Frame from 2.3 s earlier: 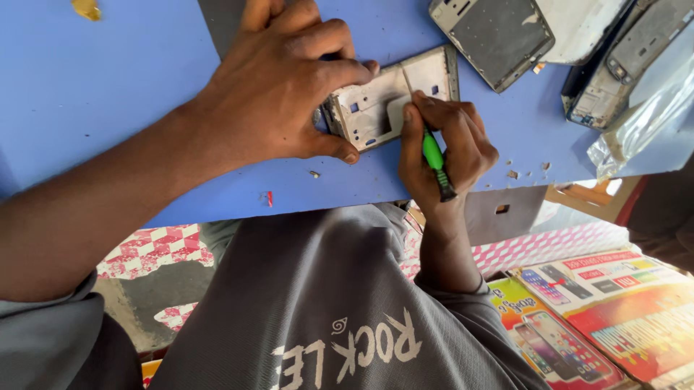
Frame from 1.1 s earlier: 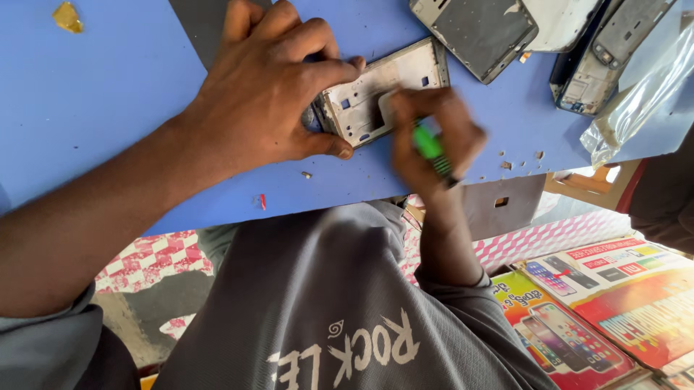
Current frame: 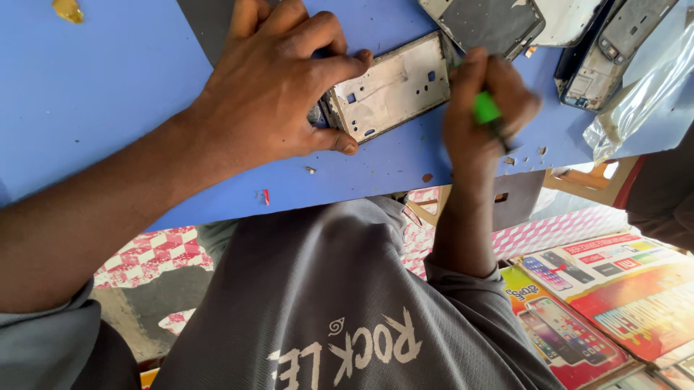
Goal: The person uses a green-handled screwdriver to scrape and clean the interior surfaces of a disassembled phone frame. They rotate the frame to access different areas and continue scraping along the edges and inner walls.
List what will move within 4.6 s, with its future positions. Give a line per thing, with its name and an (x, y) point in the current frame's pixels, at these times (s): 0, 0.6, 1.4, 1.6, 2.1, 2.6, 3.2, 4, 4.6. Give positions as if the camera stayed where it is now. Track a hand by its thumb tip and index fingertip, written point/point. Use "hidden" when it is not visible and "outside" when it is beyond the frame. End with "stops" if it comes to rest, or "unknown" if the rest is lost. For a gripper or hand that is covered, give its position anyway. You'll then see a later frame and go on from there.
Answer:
green-handled screwdriver: (485, 107) (471, 96) (422, 114) (443, 101) (385, 110) (409, 90) (411, 89) (416, 87) (416, 85)
silver phone frame: (390, 89) (392, 71) (386, 66) (386, 70) (375, 38) (373, 39) (374, 46) stops
phone frame with dark gray panel: (490, 16) outside stops
left hand: (348, 155)/(353, 64) (356, 141)/(360, 55) (351, 136)/(348, 50) (345, 133)/(345, 51) (338, 110)/(339, 28) (338, 108)/(334, 28) (337, 114)/(334, 30) (338, 113)/(333, 31) (344, 110)/(336, 29)
right hand: (452, 50)/(447, 95) (449, 54)/(441, 89) (411, 64)/(409, 94) (413, 56)/(409, 88) (425, 30)/(418, 69) (408, 13)/(407, 55) (403, 31)/(403, 66) (452, 20)/(452, 40) (379, 39)/(383, 71)

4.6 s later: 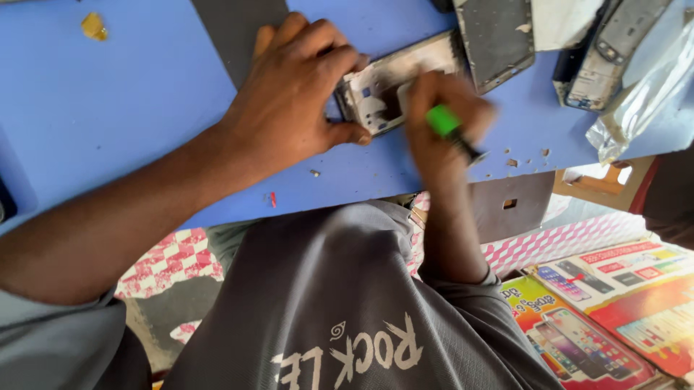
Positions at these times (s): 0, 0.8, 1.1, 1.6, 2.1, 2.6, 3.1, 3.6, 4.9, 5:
green-handled screwdriver: (441, 120) (423, 122) (414, 126) (390, 128) (386, 119) (374, 105) (412, 90) (414, 87) (478, 35) (449, 54)
silver phone frame: (401, 82) (396, 71) (395, 69) (390, 54) (390, 36) (388, 11) (394, 20) (396, 23) (392, 15) (392, 13)
phone frame with dark gray panel: (496, 32) (496, 32) (496, 32) (496, 32) (496, 32) (496, 32) (496, 32) (496, 32) outside outside
left hand: (365, 145)/(359, 66) (360, 132)/(351, 56) (353, 135)/(351, 50) (354, 123)/(351, 18) (345, 110)/(354, 3) (339, 79)/outside (353, 99)/outside (358, 100)/outside (356, 88)/outside (355, 89)/outside
right hand: (403, 76)/(406, 107) (401, 63)/(404, 93) (381, 80)/(383, 102) (352, 87)/(360, 89) (336, 88)/(356, 75) (333, 65)/(348, 62) (387, 33)/(390, 50) (396, 29)/(397, 51) outside/(442, 14) outside/(434, 15)

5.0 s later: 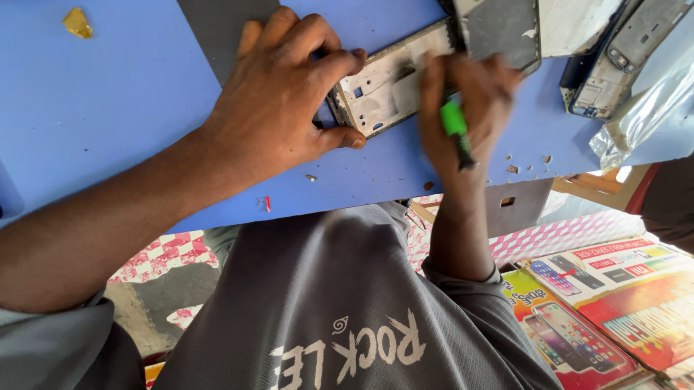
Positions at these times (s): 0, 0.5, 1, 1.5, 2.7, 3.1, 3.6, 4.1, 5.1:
green-handled screwdriver: (452, 115) (430, 137) (424, 149) (434, 131) (422, 129) (416, 131) (403, 135) (415, 107) (420, 88)
silver phone frame: (395, 80) (390, 87) (369, 105) (369, 98) (365, 90) (365, 84) (363, 77) (356, 77) (352, 76)
phone frame with dark gray panel: (501, 26) (501, 26) (501, 26) (501, 26) (501, 26) (501, 26) (501, 26) (501, 26) (484, 13)
left hand: (358, 149)/(359, 64) (354, 165)/(343, 74) (344, 114)/(325, 86) (348, 105)/(333, 84) (342, 99)/(337, 69) (346, 94)/(347, 49) (344, 96)/(339, 57) (341, 96)/(335, 27) (348, 103)/(342, 6)
right hand: (432, 51)/(437, 76) (402, 76)/(411, 90) (375, 106)/(385, 109) (392, 70)/(402, 86) (370, 80)/(383, 101) (364, 82)/(379, 99) (361, 83)/(375, 98) (365, 61)/(382, 79) (358, 42)/(381, 57)

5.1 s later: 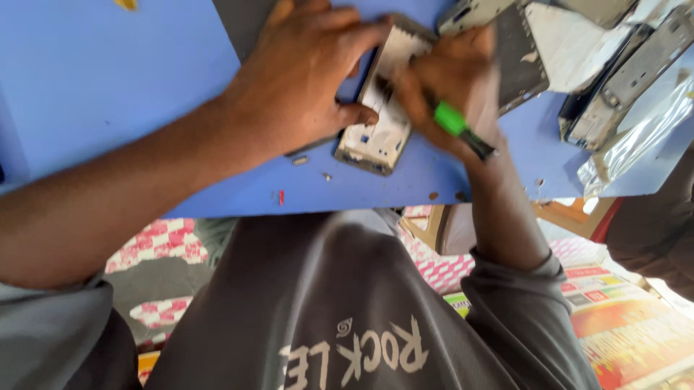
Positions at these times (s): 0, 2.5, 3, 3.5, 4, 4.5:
green-handled screwdriver: (447, 116) (469, 98) (429, 129) (497, 101) (523, 77) (519, 68)
silver phone frame: (386, 95) (438, 71) (420, 72) (487, 26) (430, 55) (422, 82)
phone frame with dark gray panel: (507, 54) (488, 106) stops
left hand: (377, 120)/(388, 28) (343, 1)/(396, 4) (335, 11)/(304, 44) (395, 101)/(420, 63) (384, 49)/outside (383, 140)/outside
right hand: (394, 63)/(413, 81) (428, 92)/(436, 59) (452, 81)/(435, 81) (480, 58)/(502, 42) (463, 54)/(464, 43) (456, 70)/(450, 61)

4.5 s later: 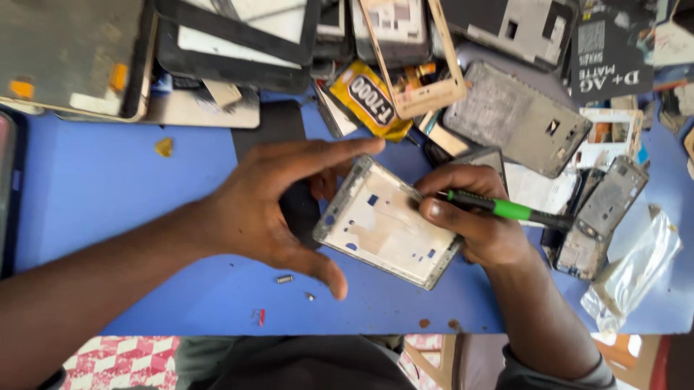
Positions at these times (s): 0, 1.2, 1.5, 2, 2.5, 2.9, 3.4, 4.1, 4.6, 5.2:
green-handled screwdriver: (502, 208) (503, 182) (514, 171) (548, 153) (536, 189) (498, 213) (536, 187) (550, 196) (515, 204) (572, 190)
silver phone frame: (390, 223) (403, 210) (405, 213) (402, 207) (382, 212) (375, 203) (384, 190) (398, 190) (396, 193) (399, 176)
left hand: (337, 293)/(375, 140) (325, 222)/(361, 163) (322, 225)/(352, 174) (311, 207)/(338, 159) (290, 195)/(319, 151) (291, 186)/(319, 143) (296, 178)/(315, 134) (305, 180)/(321, 138) (308, 184)/(321, 141) (303, 170)/(316, 130)
right hand: (434, 208)/(427, 199) (419, 177)/(412, 171) (428, 151)/(417, 147) (468, 133)/(439, 140) (423, 181)/(423, 166) (413, 163)/(419, 155) (448, 134)/(451, 125) (487, 123)/(479, 120) (429, 154)/(444, 133) (523, 112)/(502, 118)

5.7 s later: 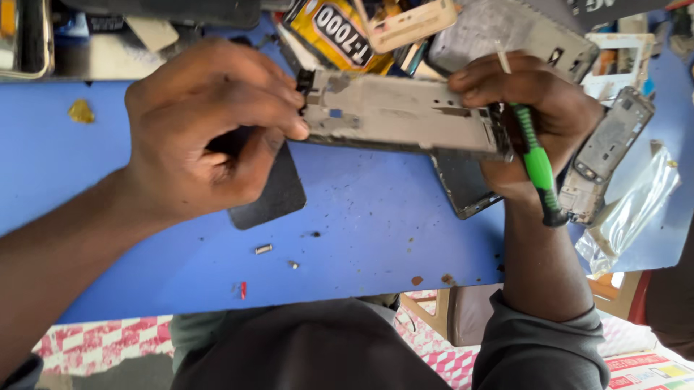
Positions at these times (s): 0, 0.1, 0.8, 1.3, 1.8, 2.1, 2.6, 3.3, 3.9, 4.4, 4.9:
green-handled screwdriver: (534, 154) (519, 170) (471, 171) (455, 189) (421, 173) (429, 166) (419, 172) (417, 180) (408, 187) (410, 203) (436, 189)
silver phone frame: (403, 114) (397, 137) (334, 166) (340, 200) (338, 197) (340, 197) (345, 190) (356, 198) (359, 202) (364, 207) (375, 201)
left hand: (284, 116)/(289, 122) (275, 129)/(289, 127) (328, 196)/(330, 122) (319, 215)/(348, 128) (309, 237)/(355, 102) (318, 244)/(361, 101) (322, 241)/(369, 96) (336, 241)/(377, 110) (343, 239)/(382, 112) (345, 241)/(384, 118) (347, 238)/(374, 132)
right hand: (466, 127)/(475, 92) (449, 169)/(458, 115) (411, 131)/(420, 100) (402, 168)/(412, 140) (389, 160)/(385, 145) (392, 156)/(388, 140) (389, 154)/(394, 149) (380, 155)/(385, 153) (373, 161)/(376, 156) (376, 178)/(379, 176) (384, 164)/(394, 164)

